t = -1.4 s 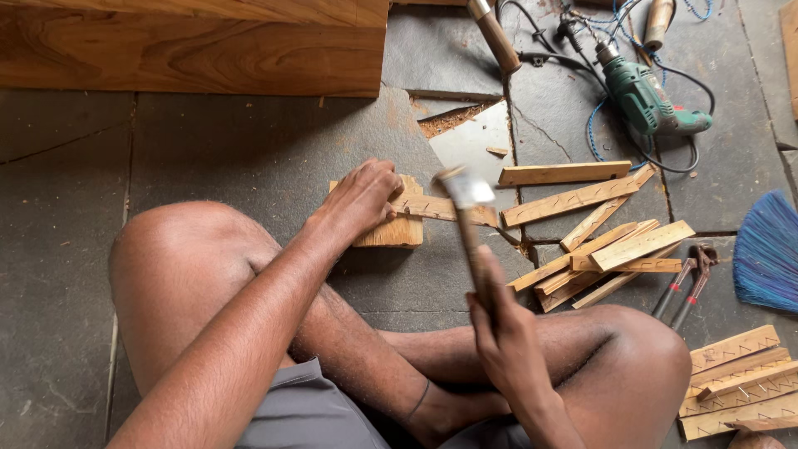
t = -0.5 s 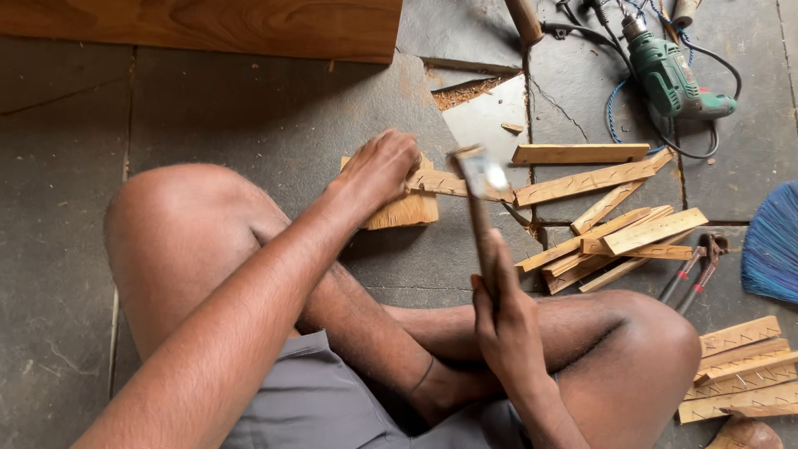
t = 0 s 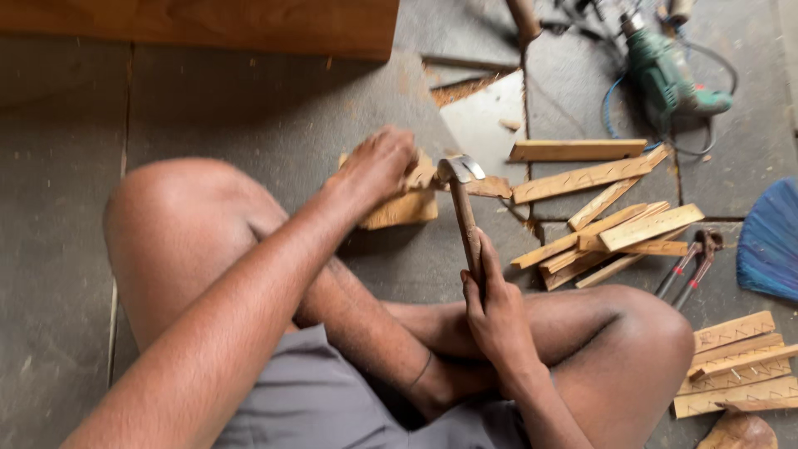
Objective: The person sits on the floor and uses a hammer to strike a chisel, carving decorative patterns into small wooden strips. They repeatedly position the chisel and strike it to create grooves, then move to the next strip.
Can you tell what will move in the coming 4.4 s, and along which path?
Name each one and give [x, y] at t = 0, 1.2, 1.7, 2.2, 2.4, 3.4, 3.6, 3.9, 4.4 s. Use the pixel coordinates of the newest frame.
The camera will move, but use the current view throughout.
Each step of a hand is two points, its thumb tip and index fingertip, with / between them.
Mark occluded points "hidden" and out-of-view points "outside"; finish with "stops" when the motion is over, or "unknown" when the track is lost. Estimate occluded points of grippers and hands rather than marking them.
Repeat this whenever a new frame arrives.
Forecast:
claw hammer with wooden handle: [470, 239] [497, 242] [498, 239] [493, 243] [473, 238] [481, 236] [498, 230] [481, 231] [485, 241]
left hand: [401, 166]/[402, 169] [378, 183]/[378, 184] [401, 203]/[405, 175] [405, 200]/[406, 180] [405, 200]/[404, 181] [404, 187]/[408, 174] [404, 183]/[409, 170] [405, 187]/[409, 170] [389, 197]/[385, 177]
right hand: [466, 274]/[484, 225] [487, 274]/[510, 231] [482, 284]/[511, 236] [479, 287]/[509, 238] [465, 280]/[486, 230] [469, 269]/[495, 221] [485, 273]/[517, 228] [472, 272]/[499, 219] [475, 271]/[501, 224]

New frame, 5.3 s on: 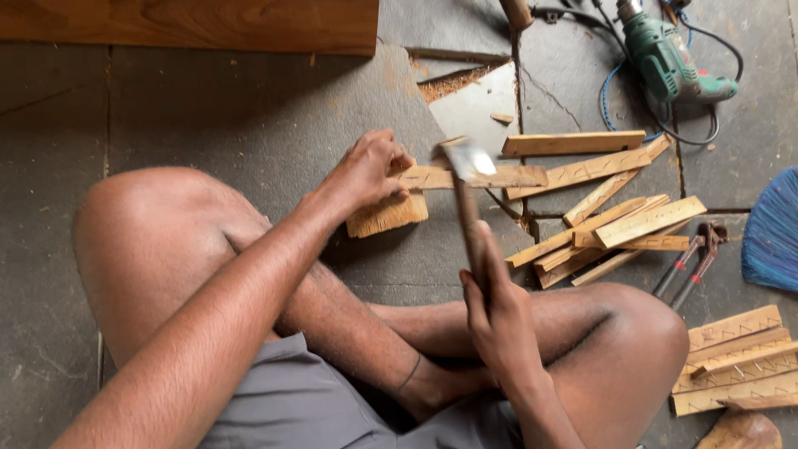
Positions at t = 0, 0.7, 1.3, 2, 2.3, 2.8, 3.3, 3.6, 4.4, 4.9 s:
claw hammer with wooden handle: [471, 234] [466, 232] [470, 229] [497, 245] [505, 248] [486, 248] [499, 249] [490, 254] [462, 264] [465, 262]
wooden strip with dark end: [468, 177] [471, 174] [471, 170] [471, 213] [460, 196] [462, 190] [459, 193] [462, 195] [464, 195] [475, 198]
chunky wooden block: [384, 200] [384, 200] [384, 200] [384, 200] [384, 200] [384, 200] [367, 197] stops
left hand: [407, 199]/[405, 173] [415, 192]/[408, 176] [411, 187]/[407, 165] [406, 212]/[405, 191] [410, 211]/[405, 190] [409, 201]/[402, 177] [385, 244]/[417, 157] [407, 221]/[408, 164] [401, 211]/[397, 189] [398, 209]/[397, 192]
right hand: [467, 275]/[489, 222] [461, 267]/[479, 214] [469, 273]/[487, 218] [482, 268]/[507, 221] [488, 280]/[520, 232] [473, 281]/[496, 232] [483, 274]/[509, 229] [473, 279]/[499, 233] [443, 301]/[478, 250] [447, 301]/[483, 253]

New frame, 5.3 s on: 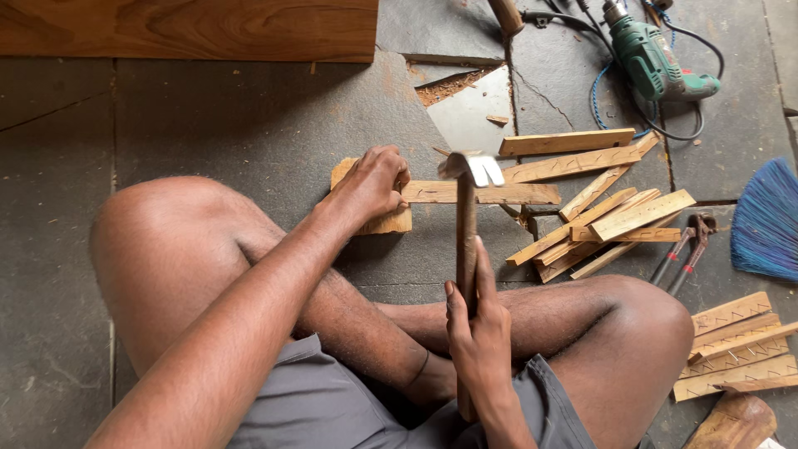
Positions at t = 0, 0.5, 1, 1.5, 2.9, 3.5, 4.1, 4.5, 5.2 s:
claw hammer with wooden handle: [466, 256] [463, 253] [448, 258] [470, 294] [448, 310] [448, 310] [452, 310] [467, 308] [470, 258]
wooden strip with dark end: [479, 192] [473, 193] [479, 191] [465, 151] [742, 349] stops
pale wooden strip: [642, 215] [642, 215] [642, 215] [642, 215] [649, 221] [672, 151] [338, 181] [345, 170] [334, 180]
left hand: [406, 208]/[400, 192] [401, 201]/[398, 188] [400, 196]/[401, 183] [423, 133]/[421, 141] [424, 175]/[420, 120] [507, 220]/[528, 110] [396, 213]/[413, 176] [395, 209]/[405, 161] [378, 201]/[376, 183]
right hand: [451, 290]/[482, 240] [449, 294]/[480, 246] [436, 289]/[463, 239] [453, 321]/[479, 288] [590, 270]/[600, 217] [735, 208]/[765, 181] [458, 293]/[499, 271] [472, 264]/[486, 242] [459, 283]/[469, 251]

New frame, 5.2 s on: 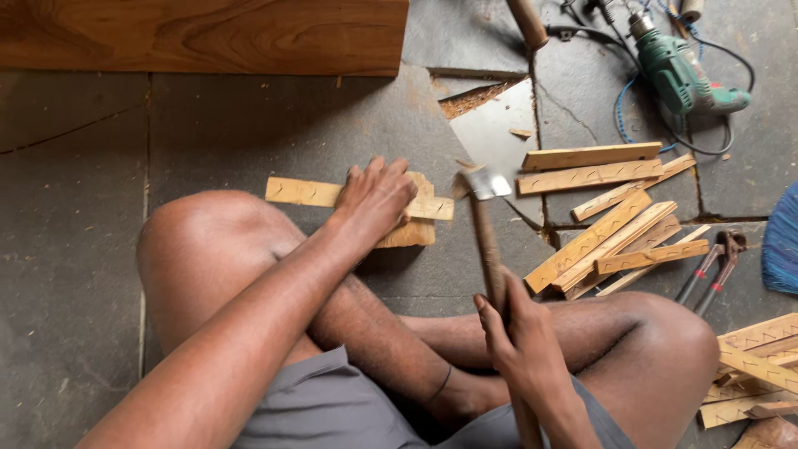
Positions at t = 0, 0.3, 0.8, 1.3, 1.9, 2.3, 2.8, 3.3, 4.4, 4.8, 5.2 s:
claw hammer with wooden handle: [493, 274] [501, 267] [498, 257] [497, 254] [476, 282] [513, 277] [499, 256] [512, 256] [483, 290] [475, 290] [468, 290]
pale wooden strip: [359, 198] [362, 198] [363, 197] [363, 195] [363, 194] [387, 203] [387, 204] [394, 203] [385, 196] stops
left hand: [399, 217]/[397, 200] [396, 212]/[405, 192] [406, 214]/[404, 196] [408, 213]/[403, 195] [410, 213]/[407, 196] [415, 221]/[408, 208] [413, 215]/[407, 193] [415, 210]/[412, 191] [399, 192]/[405, 184] [395, 189]/[408, 181] [395, 180]/[399, 192]
right hand: [481, 298]/[490, 267] [487, 291]/[498, 258] [482, 282]/[491, 248] [482, 286]/[493, 251] [461, 296]/[472, 264] [491, 287]/[493, 287] [485, 300]/[491, 271] [489, 289]/[494, 264] [470, 296]/[475, 276] [463, 301]/[466, 282] [458, 301]/[460, 285]

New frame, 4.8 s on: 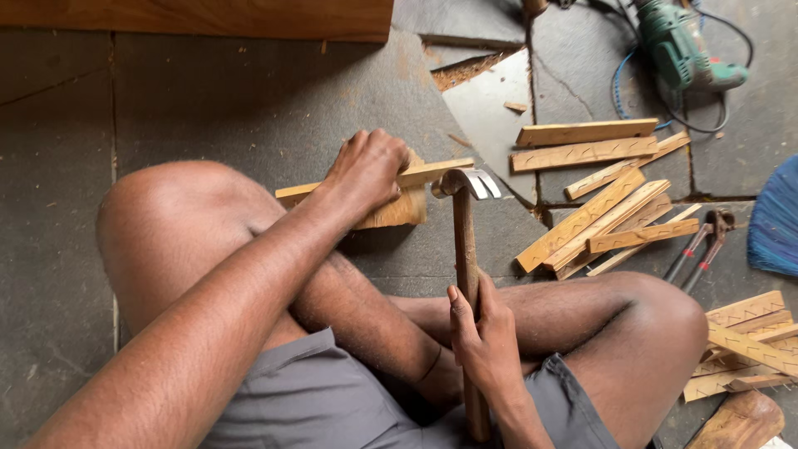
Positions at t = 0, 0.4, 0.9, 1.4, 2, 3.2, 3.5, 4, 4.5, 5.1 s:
claw hammer with wooden handle: [468, 277] [460, 276] [507, 279] [490, 260] [486, 255] [471, 263] [466, 261] [461, 262] [474, 248] [504, 257]
pale wooden strip: [375, 180] [377, 178] [388, 180] [380, 185] [380, 183] [383, 183] [384, 179] [384, 188] [388, 180] [394, 180]
left hand: [387, 173]/[400, 165] [386, 163]/[390, 176] [402, 196]/[411, 182] [392, 188]/[389, 189] [392, 188]/[393, 185] [395, 189]/[397, 174] [400, 188]/[398, 173] [397, 182]/[395, 172] [402, 190]/[399, 169] [395, 192]/[392, 187]
right hand: [454, 287]/[458, 268] [450, 287]/[452, 272] [490, 283]/[492, 262] [471, 281]/[474, 262] [470, 270]/[476, 255] [460, 272]/[471, 241] [460, 282]/[472, 248] [453, 273]/[468, 239] [462, 270]/[480, 236] [486, 264]/[492, 251]

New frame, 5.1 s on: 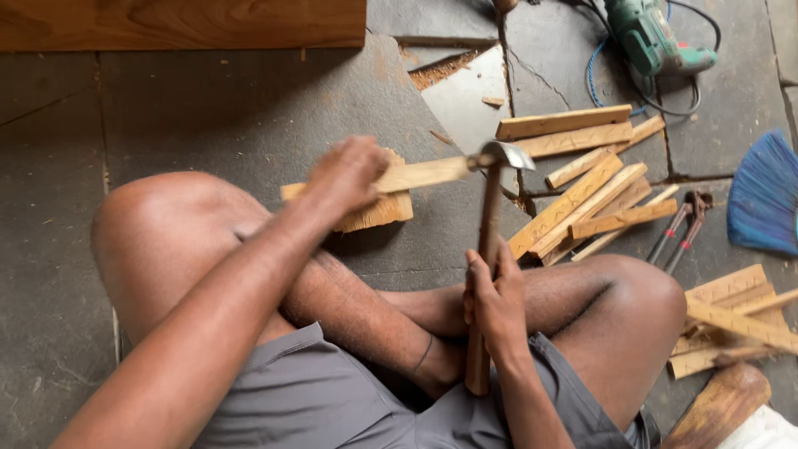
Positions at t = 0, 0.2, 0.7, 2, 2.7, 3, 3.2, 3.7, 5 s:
claw hammer with wooden handle: [487, 249] [497, 250] [465, 248] [466, 239] [457, 244] [440, 249] [445, 245] [438, 244] [469, 198]
pale wooden strip: [377, 181] [399, 192] [390, 192] [393, 193] [392, 192] [390, 190] [392, 187] [392, 180] [416, 178]
left hand: [378, 192]/[374, 188] [400, 203]/[406, 189] [385, 205]/[374, 187] [386, 203]/[375, 192] [386, 204]/[374, 189] [383, 205]/[375, 188] [387, 202]/[375, 185] [389, 192]/[378, 174] [373, 198]/[366, 182]
right hand: [470, 258]/[476, 244] [479, 258]/[486, 247] [450, 268]/[458, 238] [457, 275]/[469, 235] [449, 267]/[462, 230] [436, 269]/[450, 231] [435, 270]/[451, 230] [433, 272]/[447, 231] [476, 240]/[479, 198]

